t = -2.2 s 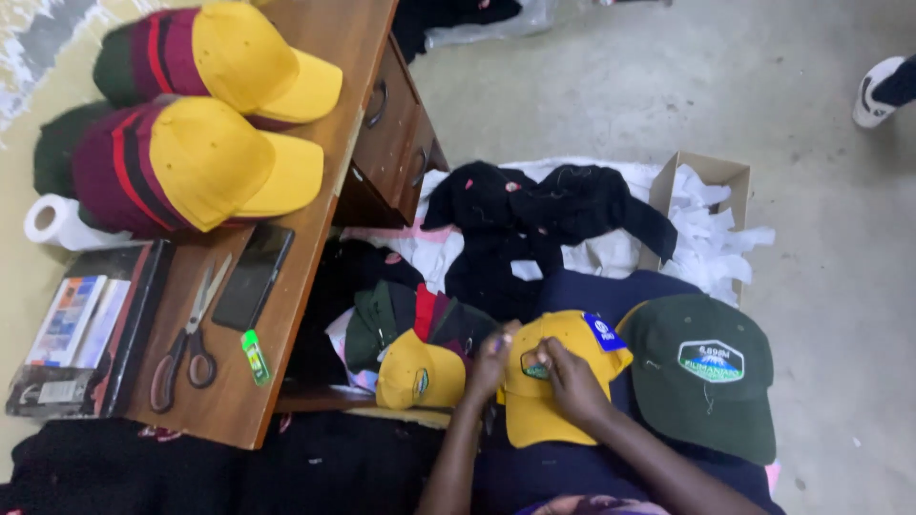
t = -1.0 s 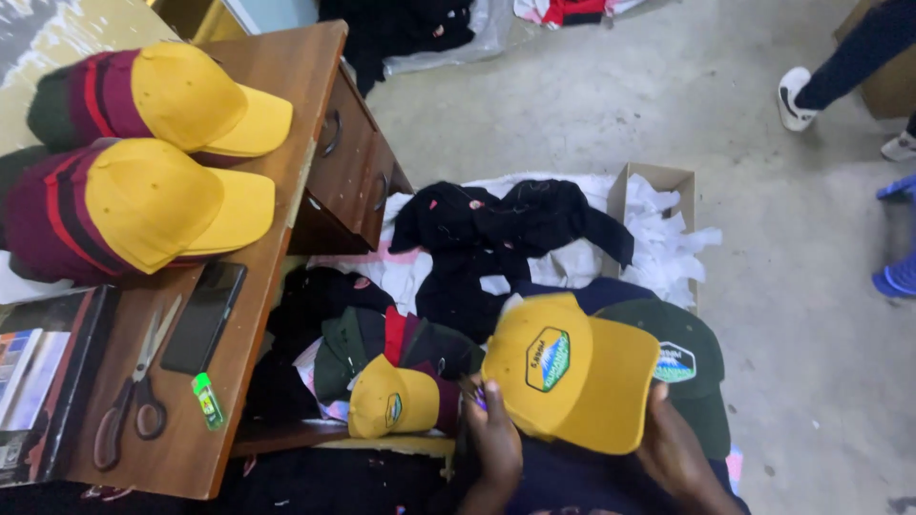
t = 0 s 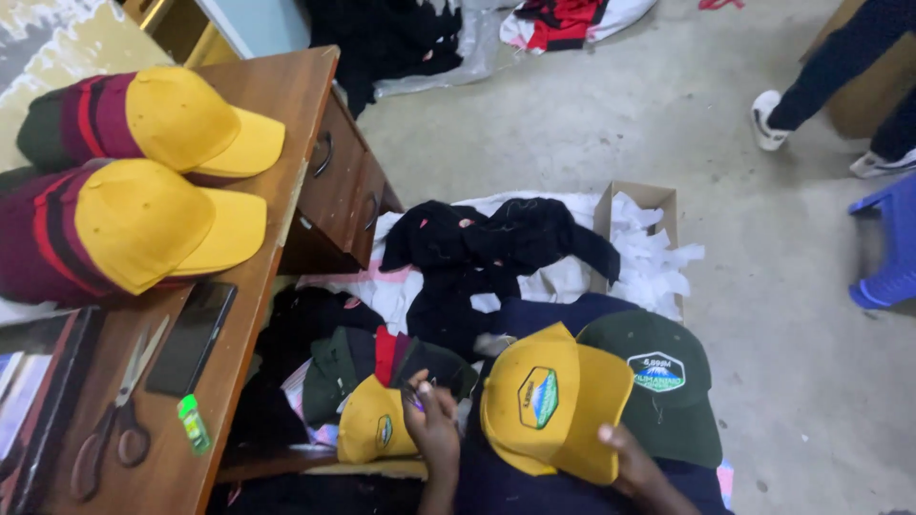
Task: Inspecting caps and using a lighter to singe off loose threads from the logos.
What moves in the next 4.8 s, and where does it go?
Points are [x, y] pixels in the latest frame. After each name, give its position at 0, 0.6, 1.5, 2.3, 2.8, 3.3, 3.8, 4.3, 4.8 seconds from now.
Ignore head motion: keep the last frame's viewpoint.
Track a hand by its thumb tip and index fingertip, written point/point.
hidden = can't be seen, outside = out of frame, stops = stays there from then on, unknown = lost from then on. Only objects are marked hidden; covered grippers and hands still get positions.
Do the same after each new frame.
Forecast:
small purple thread snips: [417, 399] [450, 408] [505, 423] [517, 416] [507, 420] [513, 422] [522, 403] stops
left hand: [425, 387]/[430, 373] [509, 432]/[504, 395] [518, 439]/[523, 410] [516, 425]/[523, 405] [518, 425]/[521, 404] [519, 427]/[521, 410] [523, 420]/[518, 392] [516, 415]/[518, 392] [517, 413]/[512, 388]
right hand: [604, 432]/[579, 415] [595, 439]/[580, 406] [591, 412]/[572, 402] [594, 415]/[574, 402] [597, 418]/[581, 407] [594, 431]/[576, 409] [591, 458]/[561, 411] [590, 458]/[569, 411] [585, 476]/[558, 421]

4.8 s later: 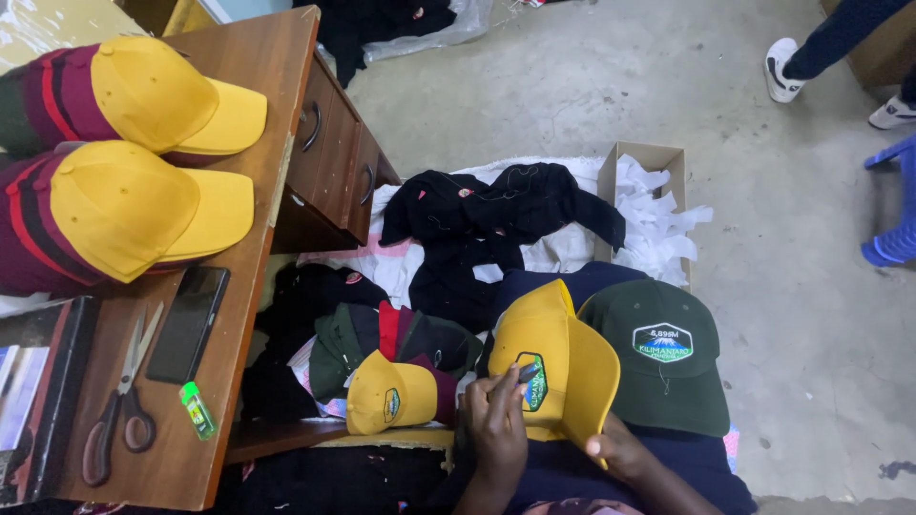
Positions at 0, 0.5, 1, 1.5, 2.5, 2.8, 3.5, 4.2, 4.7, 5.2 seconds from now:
small purple thread snips: [521, 376] [522, 379] [520, 382] [516, 388] [509, 400] [506, 400] [499, 400] [510, 394] stops
left hand: [522, 390]/[516, 366] [521, 393]/[519, 371] [518, 396]/[513, 373] [483, 383]/[487, 362] [523, 410]/[524, 381] [527, 407]/[529, 390] [511, 402]/[507, 372] [509, 404]/[510, 378] stops
right hand: [591, 450]/[564, 396] [586, 459]/[557, 396] [594, 433]/[574, 391] [599, 424]/[582, 381] [593, 393]/[571, 379] [596, 392]/[578, 376] [609, 398]/[581, 390] [611, 395]/[583, 385] [607, 395]/[581, 389] [601, 404]/[574, 392]

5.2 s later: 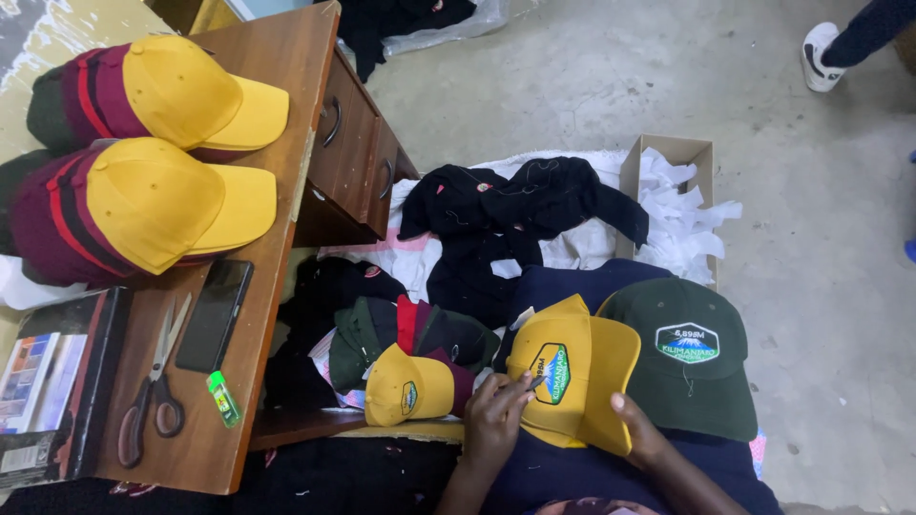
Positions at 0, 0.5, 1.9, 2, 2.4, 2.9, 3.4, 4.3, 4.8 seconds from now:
yellow cap with embroidered logo: [571, 373] [569, 377] [376, 359] [363, 381] [371, 385] stops
dark green cap with embroidered logo: [684, 356] [684, 356] [684, 356] [684, 356] [664, 332] [660, 348] [609, 361] [628, 328] [613, 351]
small purple thread snips: [530, 385] [530, 446] hidden hidden hidden hidden hidden hidden hidden
left hand: [528, 394]/[529, 373] [557, 459]/[576, 446] [328, 382]/[332, 373] [334, 398]/[338, 398] [416, 342]/[422, 333] [536, 329]/[548, 321] [537, 327]/[537, 311] [571, 294]/[574, 275] [526, 335]/[534, 315]
right hand: [617, 399]/[589, 387] [615, 408]/[592, 396] [582, 409]/[561, 402] [584, 407]/[567, 401] [644, 443]/[618, 391] [671, 446]/[652, 405] [602, 435]/[603, 399] [696, 368]/[703, 372] [682, 374]/[659, 359]

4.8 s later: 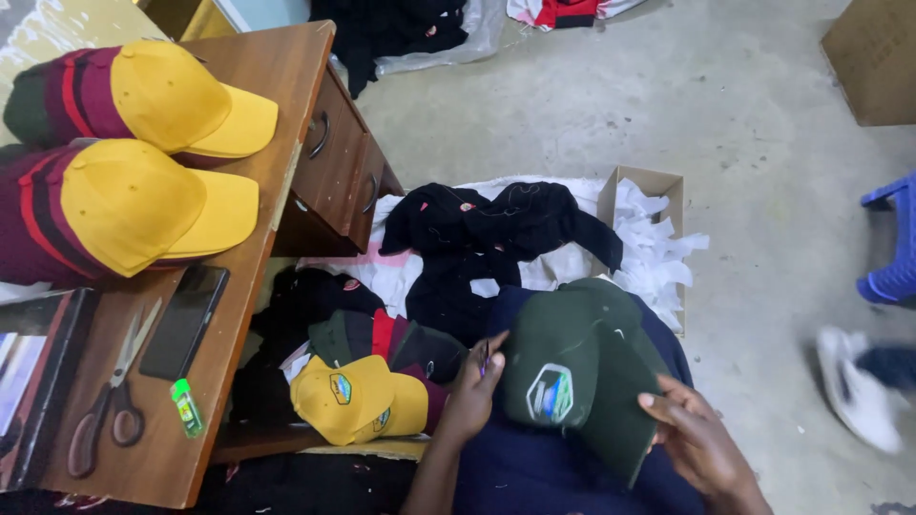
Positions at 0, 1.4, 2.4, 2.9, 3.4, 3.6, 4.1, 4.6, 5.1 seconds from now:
dark green cap with embroidered logo: [580, 375] [535, 383] stops
small purple thread snips: hidden hidden hidden hidden hidden [486, 424] [501, 420] [465, 401] [488, 429]
left hand: [499, 356]/[508, 336] [485, 429]/[489, 403] [492, 430]/[494, 403] [490, 426]/[496, 402] [493, 419]/[496, 397] [495, 429]/[490, 401] [500, 410]/[502, 396] [480, 394]/[478, 370] [499, 408]/[506, 393]
right hand: [646, 400]/[625, 384] [588, 385]/[557, 371] [592, 382]/[563, 367] [592, 384]/[564, 368] [592, 385]/[560, 370] [591, 385]/[562, 369] [582, 389]/[552, 380] stops

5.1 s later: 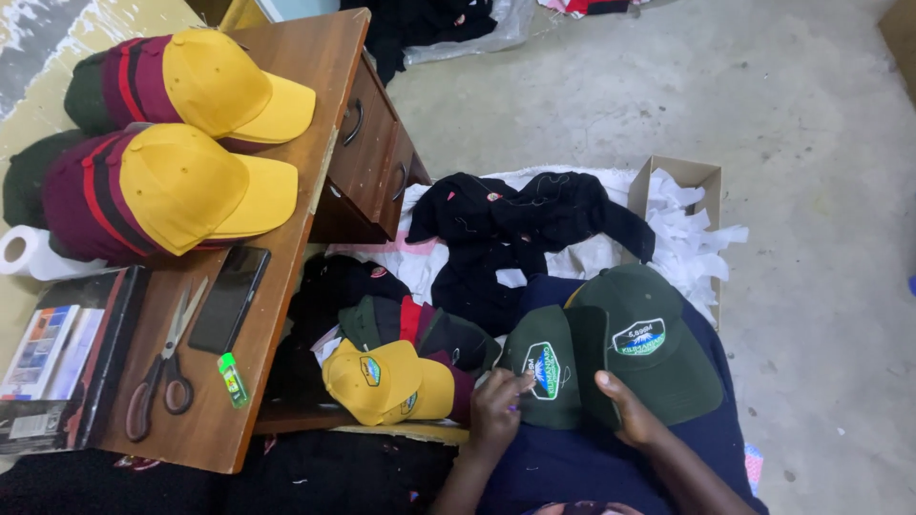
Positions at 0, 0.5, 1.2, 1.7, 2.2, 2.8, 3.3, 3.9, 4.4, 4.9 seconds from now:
small purple thread snips: [512, 408] [504, 399] [505, 389] [506, 383] [516, 374] [515, 374] [513, 374] [522, 375] [515, 379] [509, 383]
left hand: [523, 388]/[531, 374] [532, 390]/[532, 401] [436, 336]/[437, 340] [529, 372]/[522, 374] [531, 371]/[532, 377] [437, 342]/[440, 315] [526, 371]/[525, 368] [524, 390]/[523, 358] stops
right hand: [604, 376]/[577, 365] [609, 379]/[581, 372] [585, 396]/[568, 362] [585, 408]/[568, 363] [579, 409]/[561, 369] [571, 412]/[569, 360] [588, 403]/[574, 363] [599, 411]/[581, 365] stops

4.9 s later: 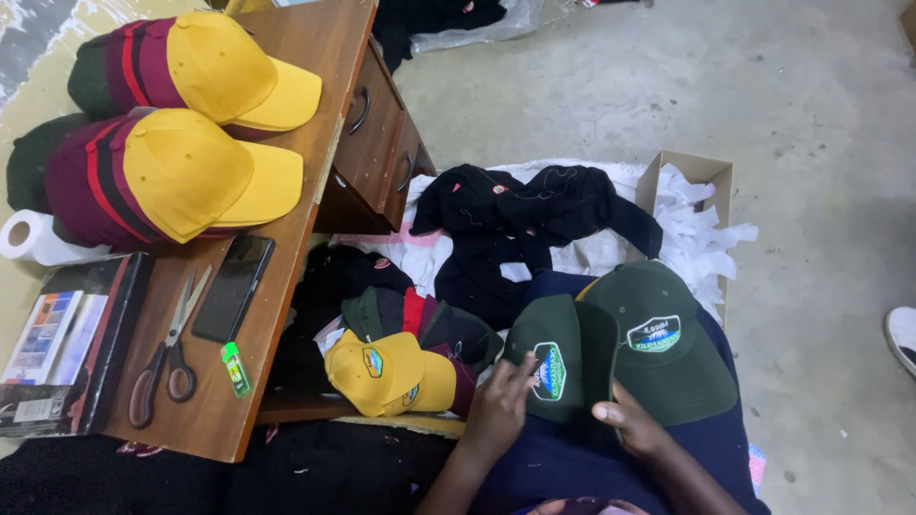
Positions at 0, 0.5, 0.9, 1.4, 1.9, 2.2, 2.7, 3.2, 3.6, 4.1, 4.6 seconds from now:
left hand: [526, 385]/[532, 354] [520, 394]/[524, 373] [522, 395]/[529, 376] [525, 396]/[531, 378] [535, 404]/[528, 373] [526, 391]/[526, 368] [526, 386]/[528, 370] [539, 401]/[539, 374] stops
right hand: [600, 413]/[586, 368] [620, 373]/[581, 363] [621, 372]/[586, 363] [622, 371]/[589, 357] [628, 365]/[596, 348] [623, 370]/[589, 358] [621, 374]/[588, 361] [603, 390]/[586, 357] stops

